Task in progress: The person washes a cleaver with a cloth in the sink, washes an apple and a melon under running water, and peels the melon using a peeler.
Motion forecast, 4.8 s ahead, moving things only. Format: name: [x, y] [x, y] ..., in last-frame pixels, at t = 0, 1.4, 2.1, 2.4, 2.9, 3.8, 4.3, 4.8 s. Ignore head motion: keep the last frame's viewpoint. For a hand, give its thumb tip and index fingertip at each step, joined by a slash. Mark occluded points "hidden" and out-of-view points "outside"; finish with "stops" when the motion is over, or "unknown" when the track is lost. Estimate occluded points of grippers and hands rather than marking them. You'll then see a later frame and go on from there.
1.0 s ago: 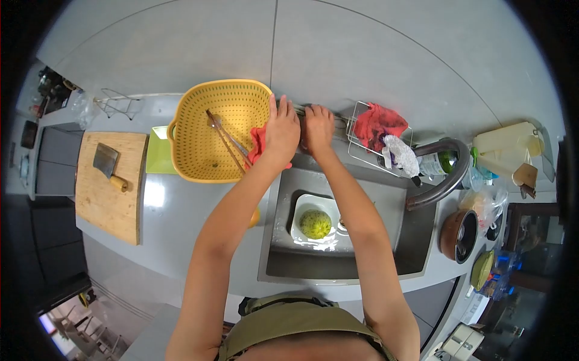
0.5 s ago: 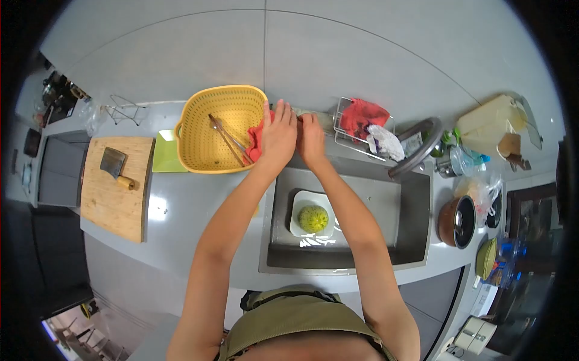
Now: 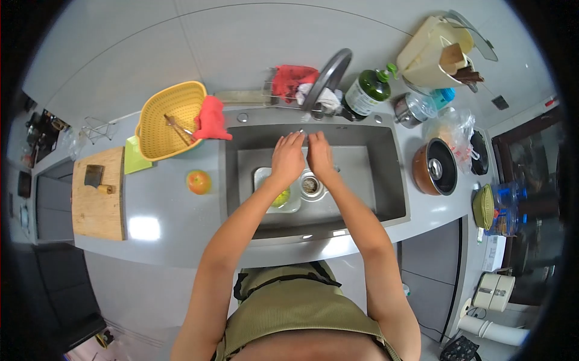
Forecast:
metal peeler: [305, 141] [300, 162] [303, 142] [357, 125] [346, 132] [297, 193] [341, 182] [363, 178]
green speckled melon: [280, 196] [280, 196] [280, 196] [280, 196] [280, 196] [277, 191] [319, 178] [341, 191]
left hand: [299, 150]/[302, 135] [284, 143]/[286, 138] [303, 141]/[301, 135] [345, 134]/[345, 128] [340, 141]/[338, 134] [262, 183]/[260, 191] [310, 173]/[308, 170] [337, 187]/[331, 185]
right hand: [310, 146]/[309, 140] [289, 146]/[282, 147] [310, 150]/[305, 137] [360, 129]/[360, 121] [351, 137]/[348, 129] [283, 177]/[284, 184] [334, 176]/[332, 169] [367, 184]/[365, 180]

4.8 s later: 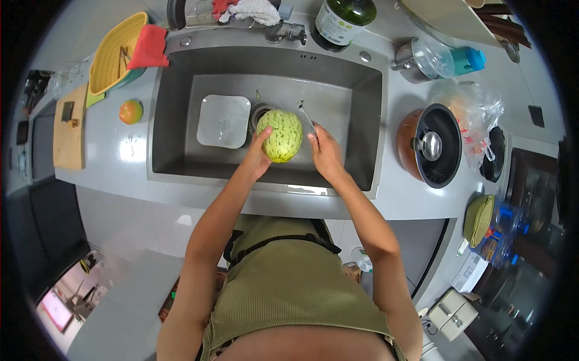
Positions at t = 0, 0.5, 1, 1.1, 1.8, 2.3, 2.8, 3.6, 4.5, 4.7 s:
metal peeler: [308, 124] [290, 128] [278, 133] [279, 130] [303, 116] [301, 114] [281, 132] [300, 120] [302, 109] [285, 110]
green speckled melon: [280, 135] [273, 123] [269, 121] [269, 122] [268, 129] [271, 129] [268, 127] [275, 131] [265, 125] [263, 124]
left hand: [270, 128]/[273, 125] [263, 115]/[272, 115] [257, 113]/[269, 115] [257, 115]/[268, 116] [254, 123]/[268, 122] [257, 118]/[269, 119] [255, 117]/[271, 118] [268, 132]/[266, 117] [265, 134]/[255, 111] [263, 130]/[253, 111]
right hand: [311, 134]/[313, 128] [295, 136]/[301, 132] [286, 137]/[296, 136] [288, 134]/[295, 132] [303, 115]/[300, 124] [304, 119]/[310, 123] [287, 136]/[295, 137] [299, 116]/[293, 123] [307, 111]/[309, 119] [290, 117]/[295, 123]

